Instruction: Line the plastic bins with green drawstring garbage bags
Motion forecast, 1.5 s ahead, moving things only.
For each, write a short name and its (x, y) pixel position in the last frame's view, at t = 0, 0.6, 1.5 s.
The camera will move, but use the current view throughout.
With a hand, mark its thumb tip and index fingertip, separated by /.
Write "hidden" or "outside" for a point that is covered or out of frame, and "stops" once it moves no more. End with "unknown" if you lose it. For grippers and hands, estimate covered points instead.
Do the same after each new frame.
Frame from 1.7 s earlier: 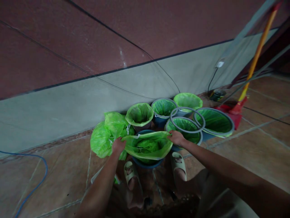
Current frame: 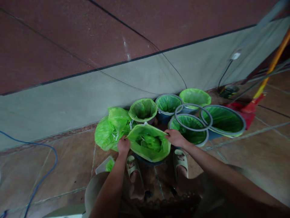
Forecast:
left hand: (126, 140)/(128, 136) (119, 139)/(119, 137) (122, 141)/(121, 139)
right hand: (167, 137)/(164, 138) (179, 133)/(179, 135) (177, 134)/(176, 132)

